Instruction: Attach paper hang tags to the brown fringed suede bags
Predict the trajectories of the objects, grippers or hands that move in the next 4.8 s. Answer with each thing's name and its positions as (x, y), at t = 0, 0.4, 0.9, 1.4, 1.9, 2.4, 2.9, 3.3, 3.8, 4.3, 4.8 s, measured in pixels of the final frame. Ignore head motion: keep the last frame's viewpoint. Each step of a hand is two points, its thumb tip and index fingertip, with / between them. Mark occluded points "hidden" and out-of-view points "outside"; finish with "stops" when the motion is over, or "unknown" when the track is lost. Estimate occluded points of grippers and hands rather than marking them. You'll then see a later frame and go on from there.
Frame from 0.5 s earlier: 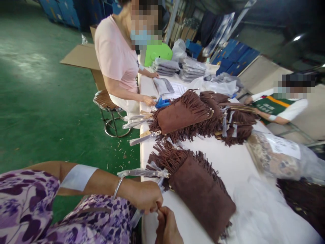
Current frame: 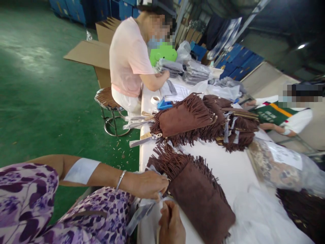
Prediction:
left hand: (161, 200)/(162, 192) (166, 181)/(164, 180) (161, 185)/(168, 181) (165, 190)/(170, 189) (161, 192)/(169, 190) (160, 195)/(171, 187) (160, 194)/(171, 189) (161, 195)/(172, 188) (172, 194)/(173, 190) (172, 192)/(171, 190) (170, 199)/(168, 192)
right hand: (168, 206)/(164, 206) (177, 193)/(177, 190) (176, 195)/(176, 192) (175, 190)/(173, 190) (181, 195)/(179, 192) (180, 194)/(178, 191) (177, 192)/(176, 189) (178, 194)/(175, 191) (175, 192)/(174, 187) (175, 195)/(172, 190) (174, 201)/(171, 196)

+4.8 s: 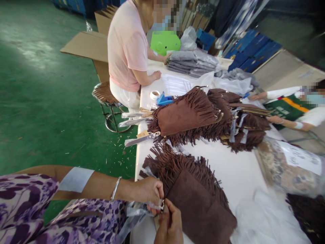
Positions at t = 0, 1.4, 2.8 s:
left hand: (164, 208)/(163, 198) (161, 180)/(162, 184) (161, 201)/(161, 202)
right hand: (168, 209)/(166, 201) (163, 198)/(162, 192) (169, 207)/(169, 204)

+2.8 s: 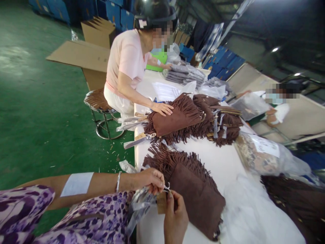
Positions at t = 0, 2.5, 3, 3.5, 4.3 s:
brown fringed suede bag: (193, 194) (192, 195) (191, 186) (194, 133) (177, 112)
kraft paper hang tag: (161, 203) hidden hidden hidden (142, 151)
left hand: (164, 187)/(163, 190) (132, 167)/(138, 172) (189, 183)/(192, 171) (178, 128)/(177, 129) (171, 121)/(171, 109)
right hand: (171, 193)/(170, 193) (187, 221)/(186, 212) unknown

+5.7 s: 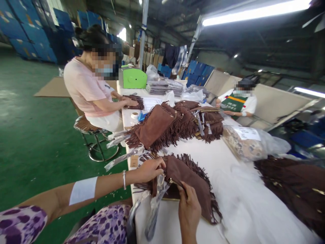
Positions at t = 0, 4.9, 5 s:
left hand: (162, 171)/(165, 168) outside outside

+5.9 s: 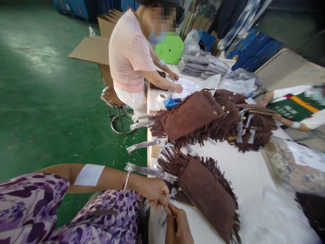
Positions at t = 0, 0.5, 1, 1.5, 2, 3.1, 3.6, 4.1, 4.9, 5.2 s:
brown fringed suede bag: (206, 193) (206, 193) (206, 193) (207, 192) (208, 190) stops
kraft paper hang tag: hidden (174, 225) (173, 215) (174, 214) (175, 213) hidden hidden hidden (180, 191) (179, 191)
left hand: (167, 206)/(164, 208) (176, 187)/(178, 179) (169, 181)/(167, 183) (174, 184)/(174, 182) (174, 183)/(177, 180) (177, 180)/(176, 184) (176, 169)/(176, 171) (183, 166)/(183, 168) (186, 165)/(183, 166) (186, 165)/(183, 167)
right hand: (168, 210)/(167, 205) (187, 199)/(185, 197) (184, 187)/(183, 184) (185, 191)/(185, 188) (184, 186)/(182, 185) (182, 181)/(179, 180) (186, 184)/(184, 179) (184, 177)/(180, 175) stops

